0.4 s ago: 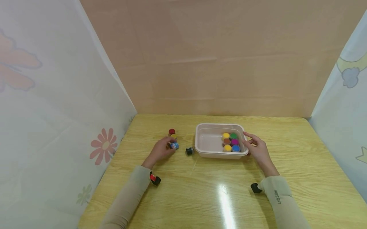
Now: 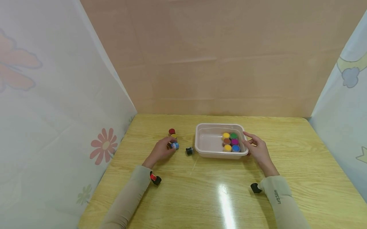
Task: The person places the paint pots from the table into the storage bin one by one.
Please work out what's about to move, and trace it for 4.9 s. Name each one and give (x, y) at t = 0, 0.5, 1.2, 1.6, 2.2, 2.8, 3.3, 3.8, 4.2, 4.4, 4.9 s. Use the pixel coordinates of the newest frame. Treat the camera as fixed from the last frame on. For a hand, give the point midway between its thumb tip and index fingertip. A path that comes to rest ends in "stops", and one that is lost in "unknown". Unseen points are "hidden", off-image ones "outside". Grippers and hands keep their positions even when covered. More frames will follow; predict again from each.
light blue paint pot: (175, 146) (178, 143) (182, 138) (186, 138) (197, 138) (210, 136) (216, 133) (219, 133) (219, 134) stops
left hand: (178, 147) (182, 142) (186, 138) (190, 138) (203, 139) (217, 136) (223, 134) (225, 135) stops

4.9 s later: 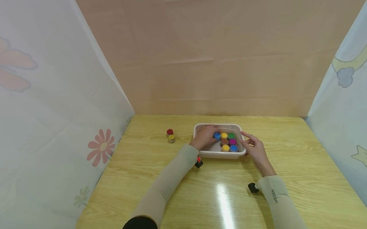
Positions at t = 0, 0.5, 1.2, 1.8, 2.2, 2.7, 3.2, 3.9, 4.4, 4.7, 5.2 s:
black paint pot: (188, 152) (188, 152) (188, 152) (188, 152) (188, 152) (187, 150) (185, 148) (182, 139) (188, 136) (195, 136) (204, 137)
left hand: (224, 137) (223, 137) (214, 129) (193, 137) (191, 148) (193, 151) (192, 150) (188, 140) (194, 138) (200, 138) (210, 138)

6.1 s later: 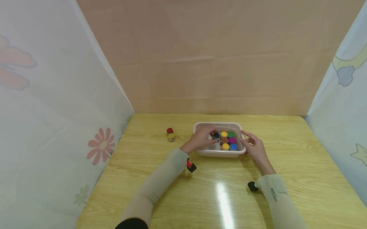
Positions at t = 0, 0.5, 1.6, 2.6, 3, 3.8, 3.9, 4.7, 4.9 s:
left hand: (222, 139) (223, 140) (223, 142) (222, 139) (211, 131) (179, 135) (178, 136) (177, 141) (177, 140)

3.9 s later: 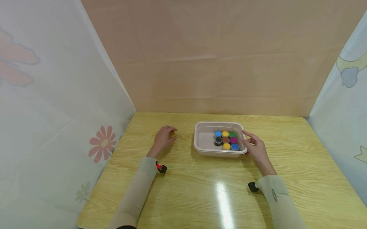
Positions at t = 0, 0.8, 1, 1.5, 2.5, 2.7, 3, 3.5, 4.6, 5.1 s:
ochre yellow paint pot: hidden (173, 137) (173, 137) (176, 135) (189, 133) (192, 133) (197, 134) (208, 135) (216, 140) (217, 143)
left hand: (179, 135) (178, 140) (178, 139) (182, 136) (197, 134) (200, 134) (205, 135) (215, 138) (222, 142) (223, 145)

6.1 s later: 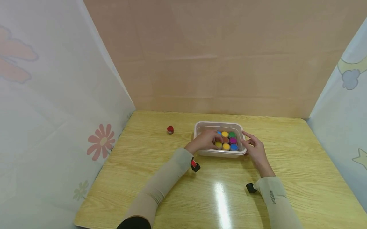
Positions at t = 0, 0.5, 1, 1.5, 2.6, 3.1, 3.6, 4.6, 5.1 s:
left hand: (224, 148) (224, 148) (224, 148) (224, 149) (224, 141) (198, 123) (179, 127) (177, 131) (183, 129)

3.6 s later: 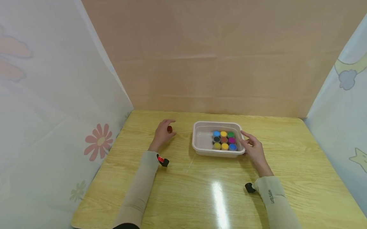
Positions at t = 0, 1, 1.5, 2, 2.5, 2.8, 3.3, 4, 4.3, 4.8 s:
red paint pot: (170, 129) (170, 130) (175, 127) (183, 124) (190, 126) (195, 126) (203, 126) (206, 126) (206, 126) (209, 128)
left hand: (178, 127) (175, 131) (181, 128) (189, 125) (198, 126) (202, 126) (209, 127) (212, 126) (212, 125) (216, 130)

